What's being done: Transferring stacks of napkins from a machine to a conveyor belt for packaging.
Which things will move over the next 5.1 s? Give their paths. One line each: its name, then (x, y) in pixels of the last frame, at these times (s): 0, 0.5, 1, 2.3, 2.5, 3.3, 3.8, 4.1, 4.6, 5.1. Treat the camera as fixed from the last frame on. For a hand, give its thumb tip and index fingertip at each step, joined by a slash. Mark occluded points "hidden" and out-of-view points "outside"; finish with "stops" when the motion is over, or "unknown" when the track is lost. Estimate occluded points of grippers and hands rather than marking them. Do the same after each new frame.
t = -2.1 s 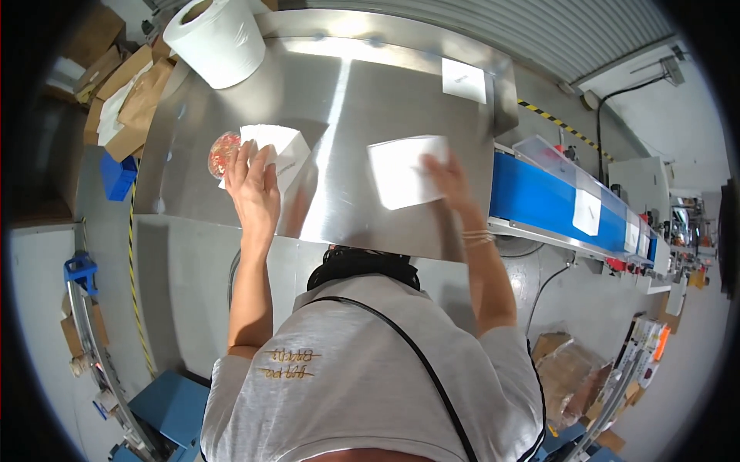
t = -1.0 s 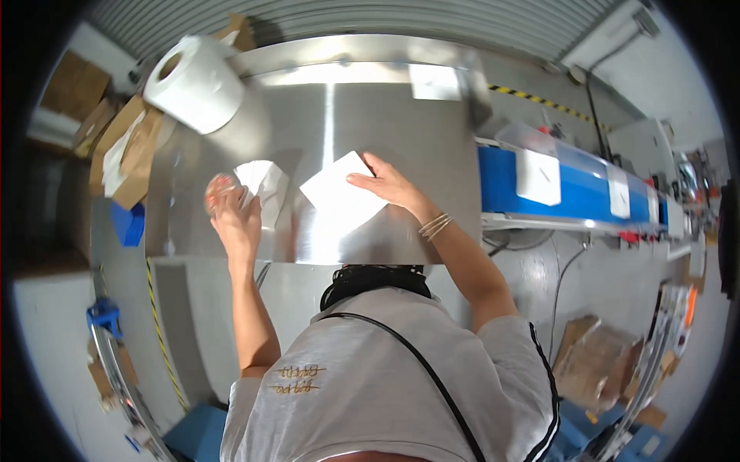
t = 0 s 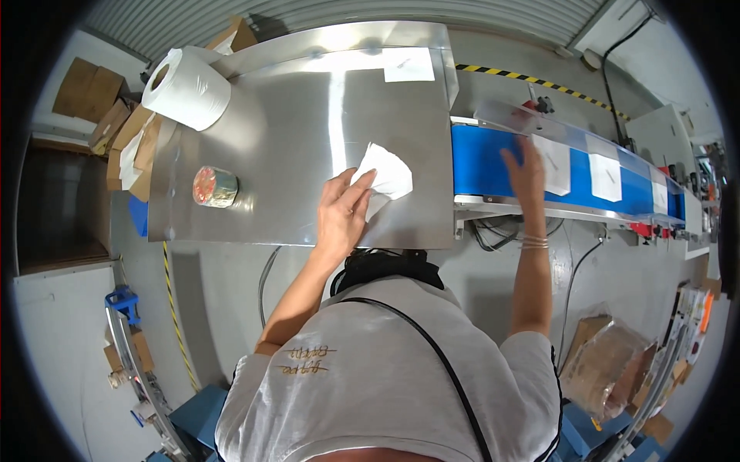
white napkin stack: (392, 177) (387, 181) (384, 176) (620, 180) (620, 180) (620, 180) (620, 180) hidden hidden hidden
white napkin stack: (372, 169) (353, 162) (357, 163) (546, 190) (599, 172) (661, 247) (661, 247) (661, 247) hidden hidden
left hand: (369, 194)/(373, 174) (363, 199)/(374, 183) (356, 196)/(369, 180) (441, 179)/(442, 166) (440, 175)/(440, 156) (419, 191)/(424, 187) (439, 187)/(441, 184) (436, 191)/(441, 179) (428, 417)/(433, 417) outside
right hand: (501, 153)/(521, 136) (398, 195)/(396, 169) (394, 190)/(397, 162) (465, 185)/(463, 169) (528, 154)/(526, 151) (422, 294)/(426, 294) (381, 319)/(382, 318) (368, 346)/(368, 344) (321, 395)/(320, 391) (314, 396)/(313, 391)

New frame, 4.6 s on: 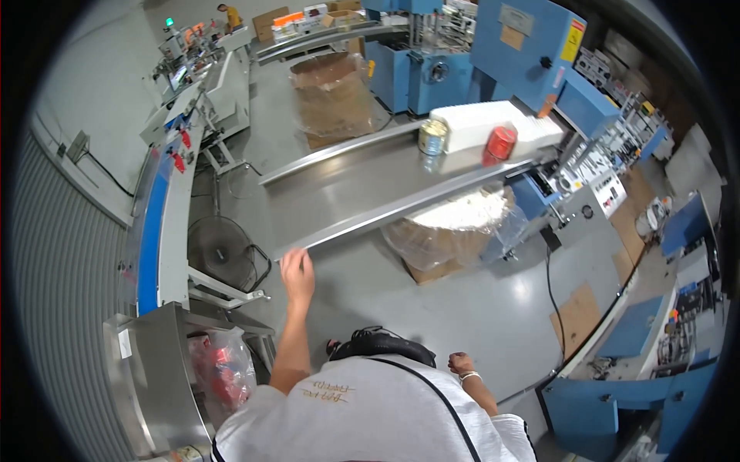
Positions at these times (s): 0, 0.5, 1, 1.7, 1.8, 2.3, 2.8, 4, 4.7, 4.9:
left hand: (305, 256)/(304, 251) (402, 205)/(403, 200) (413, 175)/(413, 177) (419, 173)/(415, 169) (438, 171)/(434, 165) (505, 155)/(498, 138) (505, 161)/(498, 144) (495, 166)/(489, 149) (505, 163)/(497, 145) (505, 162)/(497, 144)
right hand: (450, 356)/(447, 359) (448, 364)/(446, 366) (488, 309)/(485, 313) (509, 150)/(514, 139) (508, 147)/(511, 135) (518, 158)/(514, 143) (514, 159)/(513, 142) (510, 154)/(504, 146) (513, 151)/(510, 136) (518, 157)/(521, 156)

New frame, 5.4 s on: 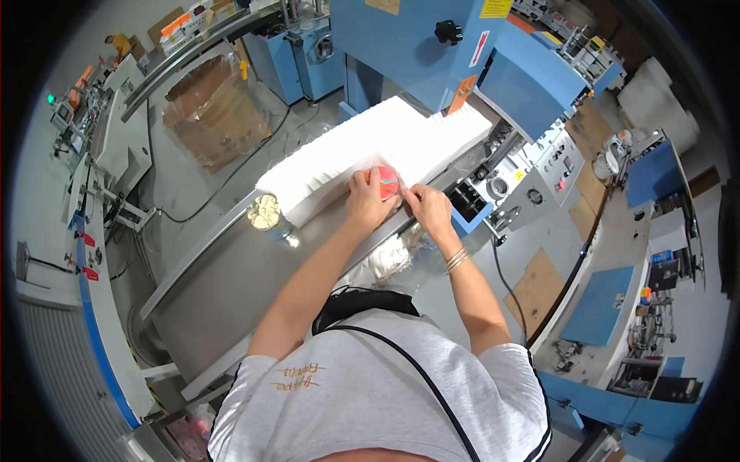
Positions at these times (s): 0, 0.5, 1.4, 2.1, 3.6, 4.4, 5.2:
long row of white napkins: (335, 156) (335, 156) (335, 156) (340, 153) (336, 162) (330, 165) (247, 234)
gold tin can: (268, 216) (268, 216) (277, 231) (287, 275) stops
left hand: (397, 200)/(377, 169) (355, 219)/(347, 202) (283, 199)/(278, 198) (267, 189)/(273, 193) (273, 192)/(269, 197) (277, 189)/(270, 192) (201, 255)/(204, 251)
right hand: (405, 192)/(412, 195) (395, 211)/(403, 212) (345, 242)/(347, 238) (398, 160)/(398, 159) (405, 104)/(406, 104) (387, 117)/(398, 119) (317, 190)/(332, 184)

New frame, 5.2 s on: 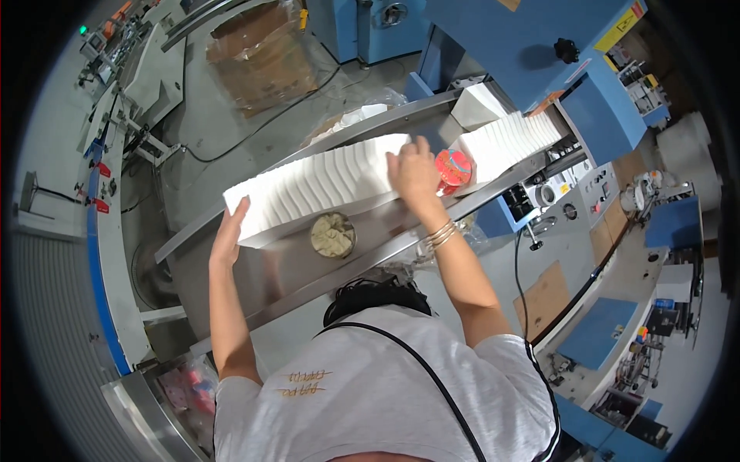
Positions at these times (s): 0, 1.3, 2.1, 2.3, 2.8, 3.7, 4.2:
long row of white napkins: (320, 187) hidden (283, 217) (255, 252) (264, 248) (149, 368) (161, 436)
gold tin can: (333, 236) (455, 113) (457, 122) (457, 122) (457, 122) hidden hidden
right hand: (390, 156)/(405, 154) (449, 118)/(463, 92) (342, 188)/(370, 187) (323, 195)/(336, 192) (321, 212)/(327, 194) (158, 322)/(149, 297) (147, 411)/(146, 406)

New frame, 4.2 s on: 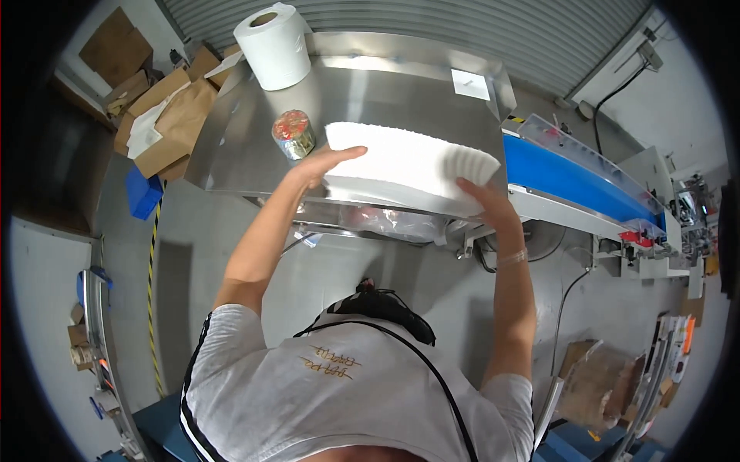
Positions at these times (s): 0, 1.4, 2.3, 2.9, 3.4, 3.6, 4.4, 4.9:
long row of white napkins: (410, 163) (347, 161) stops
white napkin stack: hidden (577, 127) (631, 148) (631, 148) (631, 148) (631, 148) hidden hidden
white napkin stack: hidden hidden (541, 136) (644, 159) stops
white napkin stack: hidden hidden hidden (561, 113) (532, 160) (624, 151) stops
white napkin stack: hidden hidden hidden hidden hidden (463, 157) (600, 168) (600, 168)
white napkin stack: hidden hidden hidden hidden hidden hidden (515, 124) (531, 159)
left hand: (368, 151)/(357, 144) (464, 190)/(473, 173) (460, 184)/(462, 164) (452, 183)/(455, 168) (441, 178)/(442, 160) (441, 180)/(446, 166) (436, 180)/(439, 164) (423, 174)/(424, 157)
right hand: (463, 187)/(462, 171) (480, 177)/(474, 157) (479, 176)/(474, 157) (482, 177)/(479, 151) (530, 162)/(537, 163) (487, 169)/(488, 145) (467, 178)/(464, 148) (527, 163)/(537, 163)

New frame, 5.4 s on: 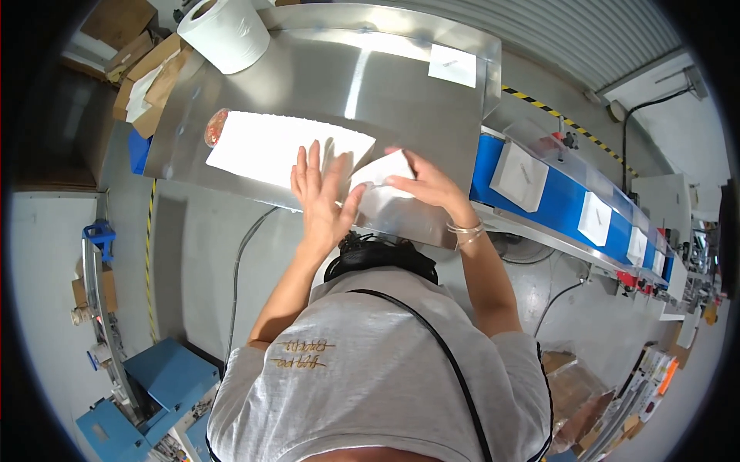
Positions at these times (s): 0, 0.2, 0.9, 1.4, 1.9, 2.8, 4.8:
white napkin stack: (383, 180) (429, 173) (624, 236) (624, 236) (624, 236) (624, 236) hidden
white napkin stack: hidden hidden (374, 173) (518, 178) (573, 207) (573, 207) hidden
white napkin stack: hidden hidden hidden hidden (414, 165) (570, 203) hidden
white napkin stack: hidden hidden hidden hidden hidden (413, 164) (650, 254)
left hand: (356, 185)/(349, 164) (340, 179)/(338, 159) (352, 184)/(352, 162) (333, 180)/(336, 164) (330, 174)/(319, 151) (317, 169)/(307, 148) (291, 165)/(290, 148)
right hand: (394, 179)/(394, 152) (445, 165)/(447, 162) (384, 176)/(378, 143) (524, 169)/(547, 164) (430, 152)/(431, 148) (430, 151)/(435, 147) (500, 161)/(509, 154)

